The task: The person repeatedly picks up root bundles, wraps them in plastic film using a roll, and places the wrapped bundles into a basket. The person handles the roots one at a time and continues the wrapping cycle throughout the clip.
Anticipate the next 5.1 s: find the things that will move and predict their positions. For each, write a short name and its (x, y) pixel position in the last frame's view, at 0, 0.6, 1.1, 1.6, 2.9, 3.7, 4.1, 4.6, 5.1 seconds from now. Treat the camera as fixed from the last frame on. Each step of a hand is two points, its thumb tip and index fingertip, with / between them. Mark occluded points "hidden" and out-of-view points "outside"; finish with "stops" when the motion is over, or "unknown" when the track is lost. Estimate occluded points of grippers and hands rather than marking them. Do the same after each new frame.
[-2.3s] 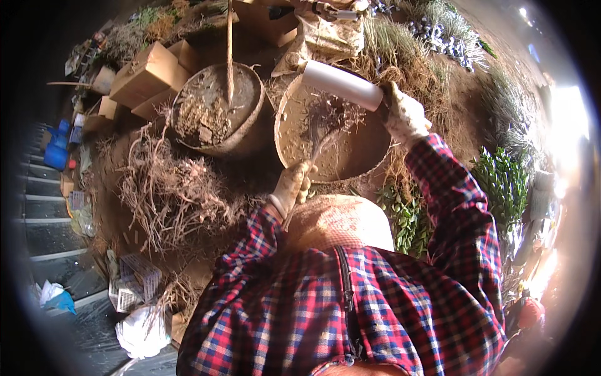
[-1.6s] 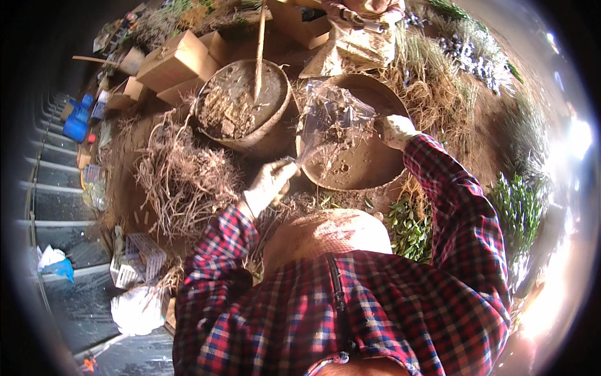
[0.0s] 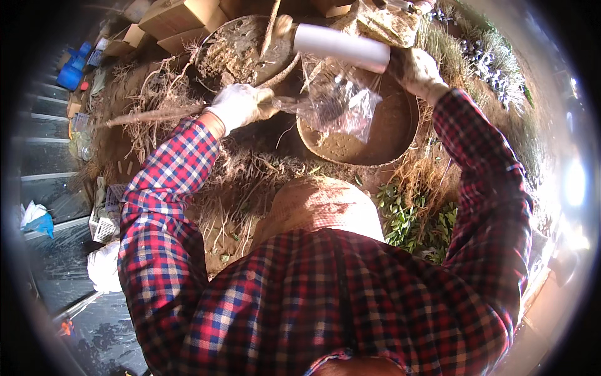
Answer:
plastic film roll on wooden handle: (341, 47) (313, 79) (302, 113) hidden (260, 129) (122, 214) (468, 142) (360, 302) (301, 296)
bare-root sapling bundle: (324, 105) (334, 110) (321, 55) (328, 89) (333, 93) (387, 187) (363, 223) (306, 176) (405, 259)
left hand: (271, 108)/(262, 99) (273, 100)/(264, 89) (264, 102)/(258, 93) (280, 140)/(273, 132) (300, 163)/(297, 157) (299, 198)/(306, 204) (298, 219)/(305, 221) (265, 190)/(265, 184) (391, 227)/(399, 227)
right hand: (395, 70)/(395, 57) (371, 82)/(370, 69) (351, 107)/(344, 104) (369, 124)/(373, 120) (311, 145)/(311, 127) (206, 203)/(200, 184) (430, 114)/(427, 97) (363, 299)/(358, 294) (294, 283)/(290, 279)

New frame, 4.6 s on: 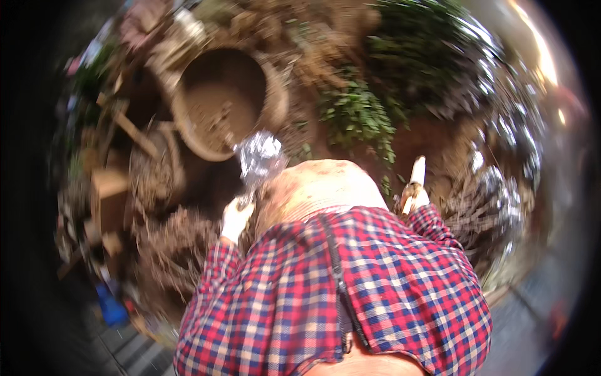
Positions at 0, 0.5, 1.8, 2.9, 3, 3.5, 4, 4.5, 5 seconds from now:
plastic film roll on wooden handle: (418, 172) (381, 224) (283, 116) (247, 176) (246, 178) (242, 180) (252, 168) (252, 167) (259, 173)
bare-root sapling bundle: (258, 162) (389, 103) hidden hidden hidden hidden hidden hidden hidden
bare-root sapling bundle: hidden hidden hidden (239, 210) (238, 207) (229, 216) (248, 175) (251, 171) (246, 193)
left hand: (251, 206)/(247, 203) (343, 101)/(347, 93) (265, 238)/(266, 238) (248, 219)/(248, 221) (249, 222)/(247, 222) (243, 227)/(240, 228) (257, 203)/(259, 199) (268, 219)/(268, 223) (248, 220)/(253, 219)
right hand: (415, 167)/(409, 169) (364, 223)/(359, 224) (298, 124)/(305, 127) (254, 180)/(255, 183) (253, 181)/(254, 184) (250, 185)/(250, 185) (260, 182)/(262, 187) (261, 181)/(264, 186) (270, 198)/(273, 199)

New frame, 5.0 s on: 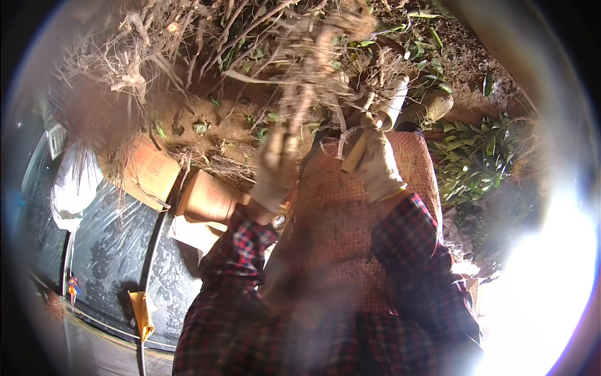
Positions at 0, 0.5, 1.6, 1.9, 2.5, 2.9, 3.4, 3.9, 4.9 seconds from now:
plastic film roll on wooden handle: (393, 102) (390, 100) (477, 210) (480, 212) (487, 214) (481, 215) (480, 217) (478, 215) (482, 220)
bare-root sapling bundle: (343, 80) (357, 90) hidden hidden hidden hidden hidden hidden (545, 61)
left hand: (292, 139)/(295, 136) (329, 147)/(317, 122) unknown
right hand: (348, 144)/(343, 136) (360, 140)/(348, 127) (452, 220)/(447, 214) (466, 226)/(464, 218) (475, 232)/(472, 224) (469, 228)/(468, 225) (470, 228)/(468, 222) (468, 228)/(465, 219) (473, 233)/(471, 221)

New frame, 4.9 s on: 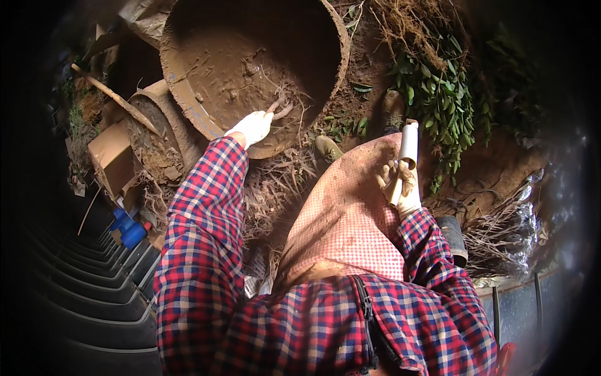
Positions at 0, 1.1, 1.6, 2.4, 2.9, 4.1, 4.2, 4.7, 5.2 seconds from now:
plastic film roll on wooden handle: (409, 145) (353, 96) (256, 97) (204, 143) (191, 149) (188, 200) (149, 155) (219, 62) (203, 166)
bare-root sapling bundle: (280, 99) (235, 110) (201, 131) (181, 172) (182, 161) (143, 156) (182, 156) (183, 163) (175, 158)
left hand: (271, 116)/(265, 122) (232, 156)/(234, 155) (206, 177)/(218, 172) (184, 196)/(217, 196) (194, 196)/(210, 177) (149, 205)/(137, 186) (164, 201)/(152, 182) (169, 212)/(152, 191) (172, 209)/(159, 189)
right hand: (403, 163)/(399, 159) (374, 176)/(363, 143) (273, 175)/(268, 165) (241, 194)/(238, 150) (236, 189)/(239, 147) (212, 172)/(181, 154) (184, 105)/(128, 96) (259, 41)/(252, 27) (226, 121)/(183, 111)

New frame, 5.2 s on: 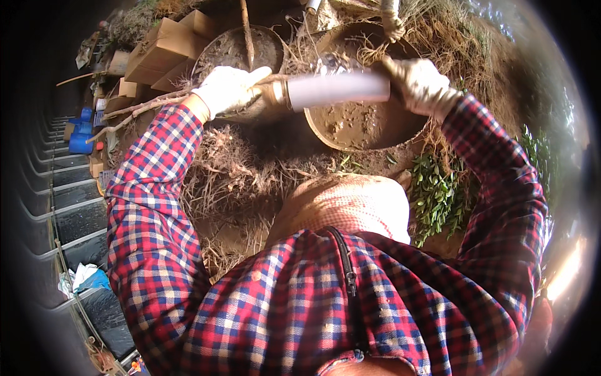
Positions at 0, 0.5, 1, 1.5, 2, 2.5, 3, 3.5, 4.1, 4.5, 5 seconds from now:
plastic film roll on wooden handle: (338, 90) (371, 107) (381, 45) (312, 131) (346, 71) (310, 80) (317, 73) (308, 94) (251, 133) (139, 159) (522, 218)
bare-root sapling bundle: (319, 68) (342, 96) (323, 101) (326, 73) (334, 108) (321, 115) (380, 124) (325, 49) (403, 132) (427, 201) (376, 213)
left hand: (262, 93)/(265, 72) (274, 94)/(293, 68) (259, 118)/(265, 92) (253, 102)/(260, 78) (280, 91)/(304, 81) (258, 106)/(251, 97) (279, 111)/(312, 94) (275, 103)/(266, 90) (322, 168)/(321, 152) (340, 194)/(348, 181) (353, 191)/(357, 191)
right hand: (393, 84)/(380, 57) (392, 107)/(391, 96) (397, 78)/(400, 69) (358, 133)/(358, 118) (386, 65)/(375, 52) (368, 74)/(346, 46) (352, 92)/(345, 65) (344, 111)/(357, 84) (307, 160)/(305, 134) (265, 170)/(263, 144) (462, 254)/(469, 223)

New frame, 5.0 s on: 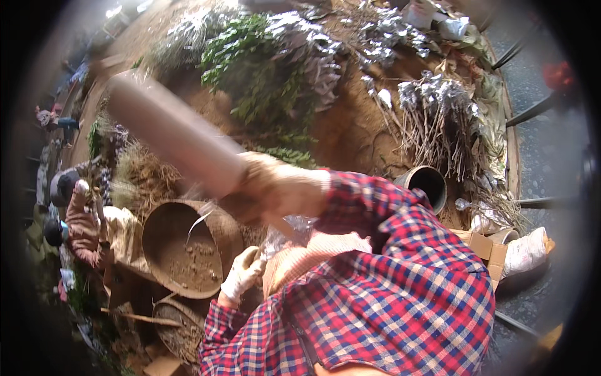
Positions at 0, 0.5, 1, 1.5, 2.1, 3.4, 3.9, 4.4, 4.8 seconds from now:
plastic film roll on wooden handle: (177, 133) (411, 240) (409, 208) (368, 154) (286, 220) (296, 247) (293, 252) stops
bare-root sapling bundle: (286, 235) (288, 214) hidden hidden hidden hidden hidden hidden hidden
thin bare-root sapling bunch: hidden hidden hidden hidden hidden (290, 280) (287, 290) (294, 258) (290, 254)
sapling with thick knobby root: hidden hidden hidden hidden hidden hidden hidden (311, 272) (297, 288)
left hand: (263, 262)/(265, 257) (259, 237)/(258, 235) (372, 51)/(378, 34) (276, 288)/(271, 287) (342, 294)/(342, 294) (292, 274)/(300, 278) (299, 297)/(296, 300) (326, 281)/(328, 276) (311, 295)/(311, 292)
right hand: (234, 185)/(207, 187) (407, 246)/(400, 251) (410, 224)/(403, 230) (375, 158)/(371, 166) (308, 224)/(308, 225) (305, 253)/(307, 250) (301, 257)/(303, 257) (303, 260)/(307, 263) (303, 257)/(301, 263)

